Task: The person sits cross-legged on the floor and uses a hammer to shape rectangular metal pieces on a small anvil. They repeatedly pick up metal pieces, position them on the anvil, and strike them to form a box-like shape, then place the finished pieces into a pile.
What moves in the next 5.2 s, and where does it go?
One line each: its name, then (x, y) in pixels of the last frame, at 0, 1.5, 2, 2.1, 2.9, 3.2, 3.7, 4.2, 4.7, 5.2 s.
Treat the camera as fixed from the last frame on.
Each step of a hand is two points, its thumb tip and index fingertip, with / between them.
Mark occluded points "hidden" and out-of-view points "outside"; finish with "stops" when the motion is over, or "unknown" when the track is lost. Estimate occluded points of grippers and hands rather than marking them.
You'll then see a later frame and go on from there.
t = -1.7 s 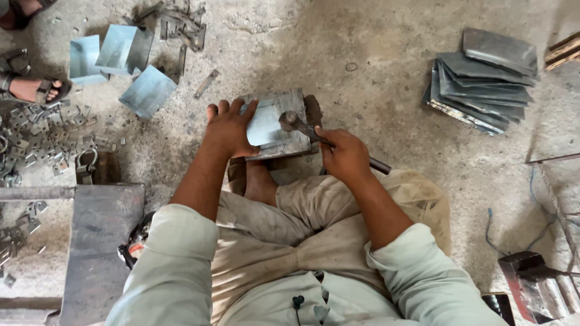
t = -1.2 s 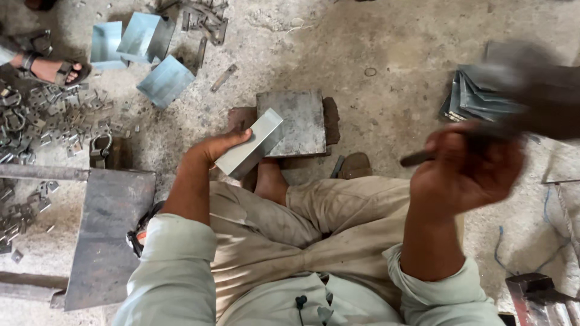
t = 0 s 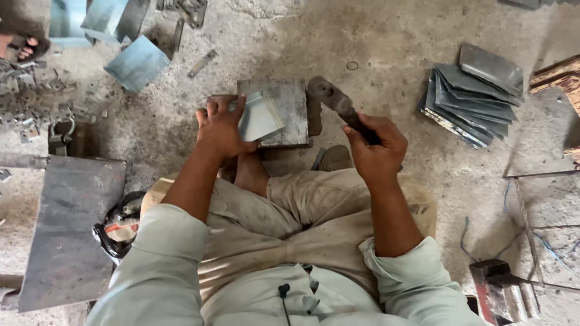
ball-peen hammer: (347, 113) (372, 100) (489, 116) (441, 119) (340, 111) (328, 119) (342, 118) (323, 119) (319, 127) (332, 117)
open sheet-metal box: (254, 118) (252, 135) (259, 117) (259, 118) (258, 118) (257, 120) (260, 120) (259, 126) stops
left hand: (255, 149)/(243, 95) (237, 120)/(232, 116) (255, 116)/(263, 104) (255, 118)/(262, 106) (254, 117)/(261, 107) (251, 121)/(260, 107) (268, 152)/(256, 96) (258, 155)/(260, 99) (253, 152)/(260, 99) (256, 159)/(260, 104)
right hand: (346, 128)/(357, 115) (366, 115)/(374, 106) (439, 136)/(464, 127) (408, 132)/(422, 124) (340, 125)/(347, 108) (329, 131)/(332, 113) (340, 124)/(344, 111) (326, 124)/(327, 112) (324, 136)/(326, 125) (332, 128)/(335, 118)

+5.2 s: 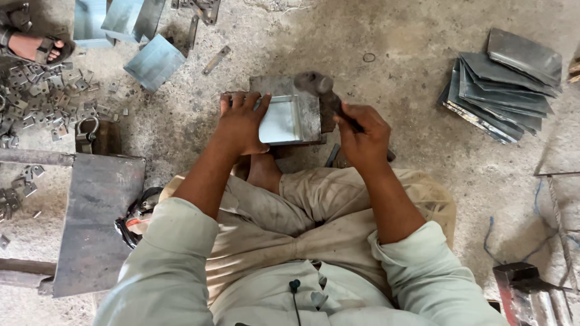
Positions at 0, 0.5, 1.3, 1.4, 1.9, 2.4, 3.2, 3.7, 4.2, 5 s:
ball-peen hammer: (337, 107) (371, 92) (336, 115) (322, 119) (436, 78) (336, 107) (348, 118) (306, 135) (317, 136) (324, 123)
open sheet-metal box: (267, 120) (266, 137) (256, 135) (257, 133) (273, 92) (274, 83) (281, 104) (270, 92) (268, 92) (140, 33)
left hand: (264, 152)/(267, 96) (267, 141)/(255, 99) (259, 129)/(247, 113) (260, 129)/(247, 113) (285, 130)/(244, 72) (287, 127)/(249, 73) (258, 103)/(252, 106) (247, 97)/(245, 89) (248, 96)/(246, 89) (166, 57)/(162, 61)
right hand: (337, 118)/(340, 108) (368, 110)/(382, 97) (338, 128)/(343, 118) (328, 132)/(332, 120) (422, 114)/(447, 98) (350, 127)/(355, 111) (352, 130)/(356, 116) (316, 141)/(311, 130) (321, 141)/(320, 130) (332, 144)/(335, 122)

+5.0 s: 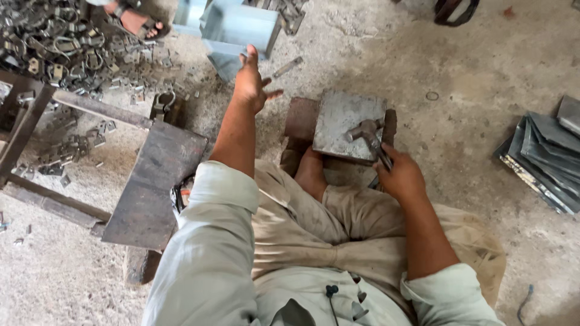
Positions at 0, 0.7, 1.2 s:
ball-peen hammer: (375, 145) (372, 130) (382, 136)
open sheet-metal box: (240, 29) (244, 44) (244, 44)
left hand: (254, 53)/(245, 57) (277, 165)/(265, 153) (282, 174)/(272, 161)
right hand: (378, 166)/(386, 146) (387, 154)/(391, 141) (419, 175)/(434, 154)

